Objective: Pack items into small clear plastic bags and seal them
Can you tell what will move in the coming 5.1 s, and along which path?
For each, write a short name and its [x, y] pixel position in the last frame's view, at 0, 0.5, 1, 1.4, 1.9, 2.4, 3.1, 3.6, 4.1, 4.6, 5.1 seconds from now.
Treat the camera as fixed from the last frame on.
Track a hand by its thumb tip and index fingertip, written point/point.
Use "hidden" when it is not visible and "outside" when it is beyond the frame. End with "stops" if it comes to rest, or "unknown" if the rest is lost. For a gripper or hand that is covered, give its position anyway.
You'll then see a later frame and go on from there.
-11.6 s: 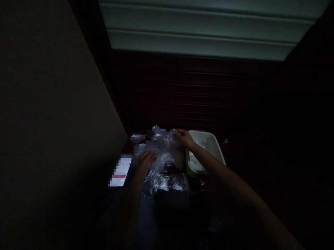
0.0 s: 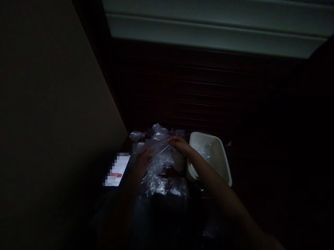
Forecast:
clear plastic bag: [159, 152] [158, 151] [158, 152] [159, 152] [159, 153] [159, 154] [162, 163] [164, 165] stops
right hand: [168, 141]/[167, 141] [174, 136]/[170, 136] [168, 144]/[168, 141] [166, 147]/[168, 145] [166, 142]/[169, 143] [168, 142]/[170, 139] [167, 147]/[164, 140] [164, 155]/[161, 148] [163, 155]/[162, 150] stops

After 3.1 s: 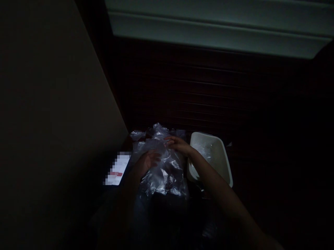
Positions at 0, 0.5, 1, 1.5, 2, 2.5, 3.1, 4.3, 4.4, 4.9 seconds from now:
left hand: [150, 150]/[156, 150] [160, 153]/[160, 153] [161, 155]/[160, 153] [159, 154]/[159, 154] [159, 154]/[159, 154] [160, 156]/[162, 156] [158, 154]/[159, 155] [160, 157]/[157, 149] [159, 156]/[156, 148] [156, 154]/[156, 154]
right hand: [167, 147]/[164, 140] [165, 154]/[162, 148] [164, 155]/[162, 150] [164, 153]/[163, 151] [164, 153]/[162, 152] [164, 153]/[162, 154] [164, 154]/[162, 152] [163, 154]/[163, 152] [163, 154]/[164, 153] [164, 145]/[166, 147]

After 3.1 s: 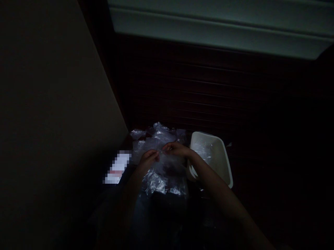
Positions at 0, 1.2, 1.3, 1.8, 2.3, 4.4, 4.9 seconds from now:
clear plastic bag: [165, 165] [164, 164] [164, 163] [161, 156] [161, 150] stops
left hand: [158, 153]/[159, 154] [160, 156]/[157, 148] [160, 155]/[156, 147] [156, 153]/[156, 153] unknown
right hand: [164, 153]/[162, 151] [163, 154]/[163, 151] [163, 153]/[165, 153] [164, 145]/[166, 146] [167, 140]/[169, 142] [171, 141]/[169, 142] [168, 139]/[167, 143]

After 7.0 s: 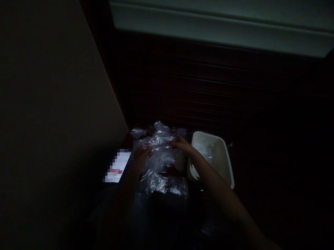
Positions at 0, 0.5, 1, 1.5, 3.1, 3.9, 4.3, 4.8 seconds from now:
left hand: [151, 148]/[149, 148] [150, 147]/[147, 147] [150, 147]/[148, 148] [151, 148]/[149, 147] [150, 149]/[148, 143] [151, 150]/[148, 144] [154, 150]/[149, 142] [160, 153]/[163, 152]
right hand: [168, 142]/[170, 136] [169, 143]/[173, 143] [168, 146]/[170, 144] [169, 142]/[169, 141] [168, 142]/[168, 144] [170, 145]/[167, 145] [171, 142]/[167, 142] [167, 147]/[162, 147]

